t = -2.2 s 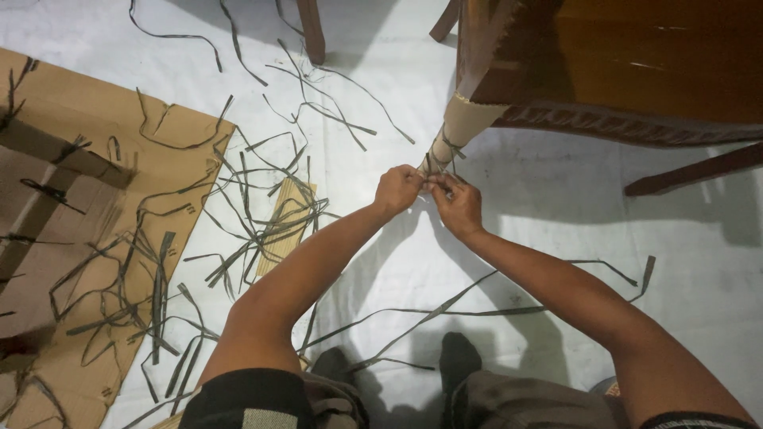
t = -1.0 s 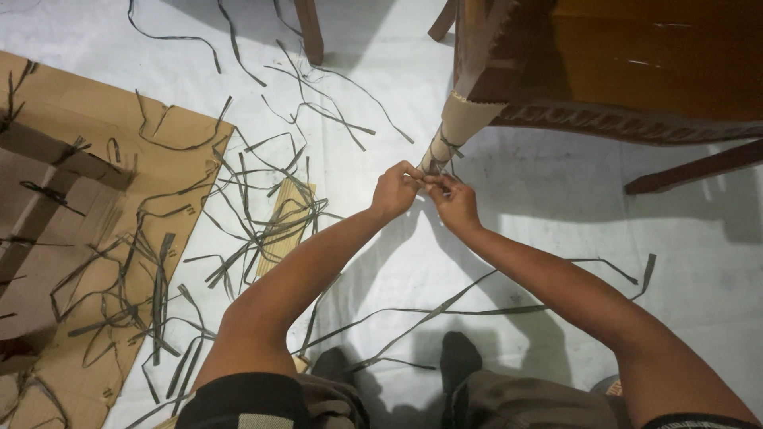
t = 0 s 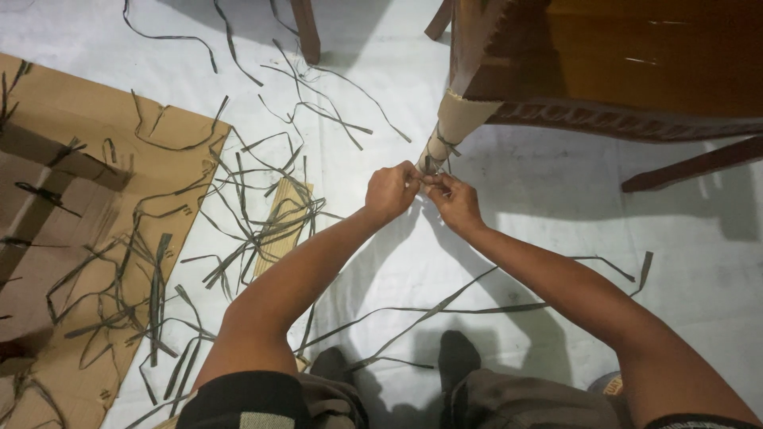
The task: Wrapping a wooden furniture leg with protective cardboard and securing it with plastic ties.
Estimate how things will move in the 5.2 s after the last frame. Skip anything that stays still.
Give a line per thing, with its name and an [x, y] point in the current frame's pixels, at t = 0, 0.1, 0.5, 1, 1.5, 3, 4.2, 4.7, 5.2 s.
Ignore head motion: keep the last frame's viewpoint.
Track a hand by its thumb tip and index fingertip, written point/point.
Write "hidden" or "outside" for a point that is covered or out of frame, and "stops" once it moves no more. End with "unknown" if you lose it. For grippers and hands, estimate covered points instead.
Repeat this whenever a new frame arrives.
dark plastic tie: hidden hidden hidden hidden hidden hidden [319, 219] [306, 253] [345, 227]
left hand: [415, 184]/[414, 180] [415, 184]/[415, 179] [417, 182]/[414, 179] [412, 171]/[413, 171] [412, 171]/[412, 171] [395, 178]/[397, 180] [271, 294]/[269, 292] [291, 277]/[298, 237] [301, 237]/[300, 236]
right hand: [428, 192]/[425, 185] [428, 192]/[427, 185] [431, 186]/[437, 183] [438, 189]/[441, 182] [441, 195]/[440, 190] [423, 235]/[424, 235] [349, 242]/[337, 228] [343, 257]/[323, 257] [399, 223]/[386, 222]

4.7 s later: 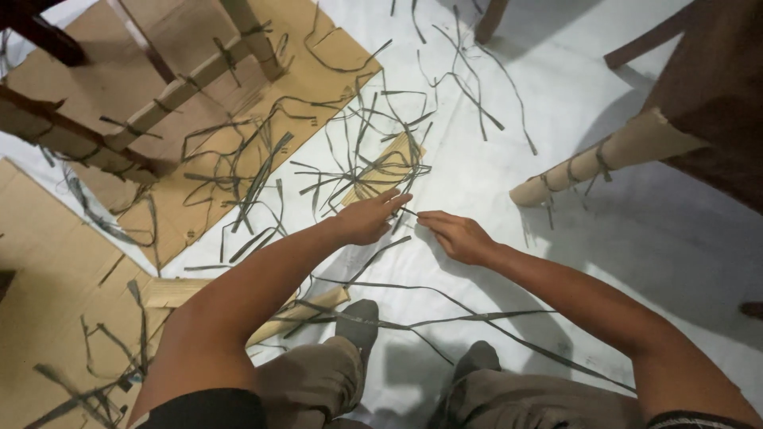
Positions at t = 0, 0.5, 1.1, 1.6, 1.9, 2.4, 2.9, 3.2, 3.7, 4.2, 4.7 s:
dark plastic tie: [408, 211] [449, 205] [504, 219] [612, 238] [601, 208] [576, 205] [564, 206] [560, 205] [539, 202] stops
left hand: [385, 226]/[408, 194] [406, 195]/[405, 194] [497, 207]/[496, 205] [515, 194]/[522, 186] [529, 185]/[557, 163] [543, 180]/[549, 178] [519, 195]/[518, 196] [524, 200]/[524, 199] [531, 200]/[530, 200] [535, 203]/[533, 202] [536, 205]/[533, 204]
right hand: [439, 232]/[420, 223] [501, 227]/[489, 220] [516, 230]/[513, 229] [612, 254]/[608, 253] [606, 213]/[602, 209] [581, 200]/[582, 195] [567, 215]/[564, 221] [566, 218]/[567, 211] [551, 215]/[549, 210] [536, 219]/[529, 215] [547, 216]/[543, 214]

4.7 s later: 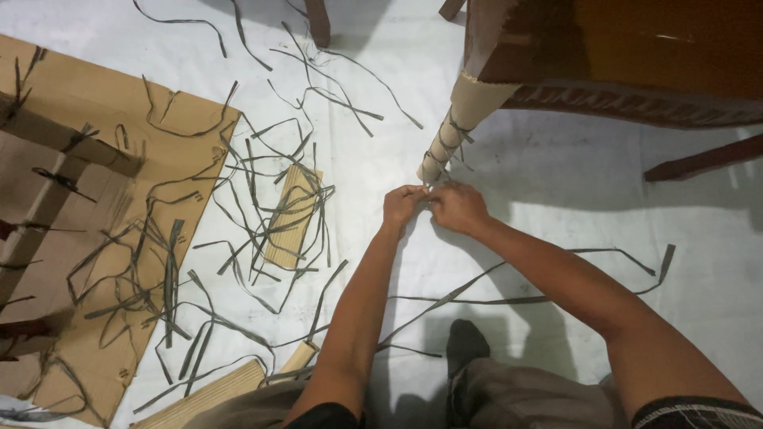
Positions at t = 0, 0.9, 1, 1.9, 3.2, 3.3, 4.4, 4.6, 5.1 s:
left hand: [428, 191]/[426, 190] [426, 200]/[426, 196] [424, 200]/[424, 195] [419, 200]/[419, 198] [419, 188]/[421, 190] [417, 184]/[423, 190] [421, 202]/[422, 196] [417, 199]/[415, 199] [410, 182]/[406, 187]
right hand: [436, 202]/[432, 200] [431, 189]/[427, 184] [430, 190]/[425, 185] [433, 201]/[426, 198] [429, 194]/[431, 198] [430, 191]/[430, 195] [432, 199]/[426, 196] [438, 196]/[440, 198] [454, 190]/[455, 186]

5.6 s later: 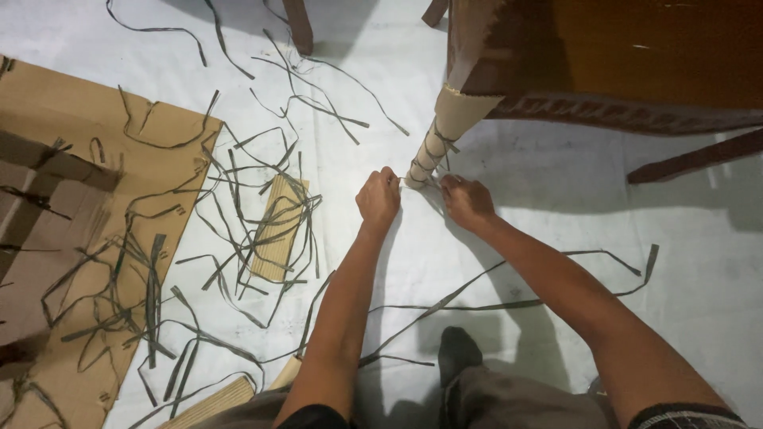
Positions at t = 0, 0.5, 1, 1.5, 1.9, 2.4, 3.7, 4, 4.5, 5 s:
left hand: [395, 180]/[392, 183] [398, 191]/[410, 178] [399, 189]/[410, 184] [391, 181]/[399, 177] [405, 195]/[407, 192] [423, 195]/[423, 191] [416, 206]/[417, 199] [412, 195]/[413, 192] [413, 188]/[417, 189] [417, 186]/[419, 189]
right hand: [445, 191]/[445, 187] [442, 192]/[440, 188] [441, 193]/[434, 186] [449, 189]/[440, 176] [442, 189]/[443, 188] [428, 208]/[423, 206] [424, 192]/[421, 187] [427, 193]/[422, 190] [428, 186]/[429, 187] [426, 186]/[429, 190]

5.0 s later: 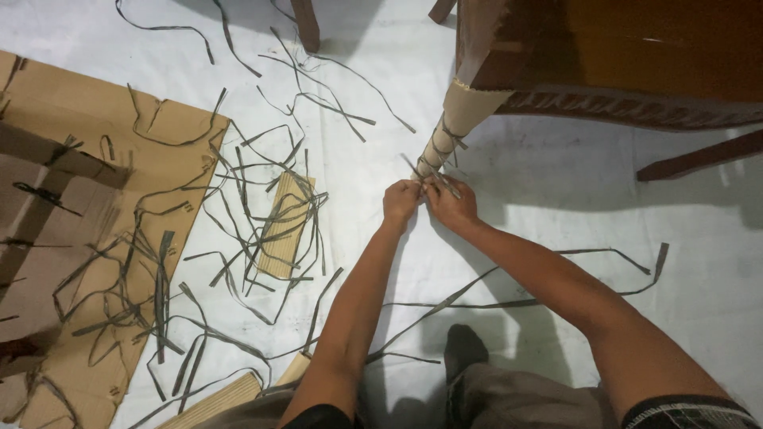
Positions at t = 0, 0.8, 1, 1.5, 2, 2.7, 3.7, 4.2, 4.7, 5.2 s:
right hand: [427, 187]/[430, 191] [430, 189]/[430, 186] [431, 191]/[426, 186] [427, 187]/[425, 182] [427, 188]/[424, 184] [428, 189]/[427, 183] [431, 181]/[435, 172] [435, 185]/[435, 174] [428, 189]/[434, 186] [425, 184]/[430, 185]

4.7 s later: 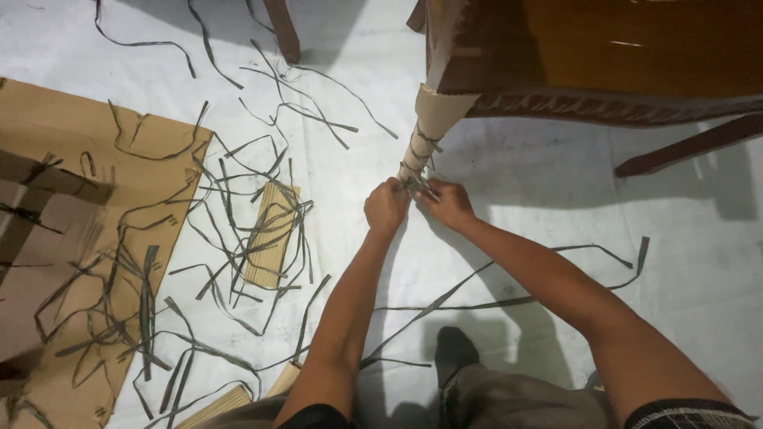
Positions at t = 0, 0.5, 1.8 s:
left hand: [404, 195]/[399, 190] [401, 187]/[403, 188] [396, 216]/[396, 214]
right hand: [419, 196]/[425, 192] [415, 191]/[421, 191] [410, 246]/[414, 247]

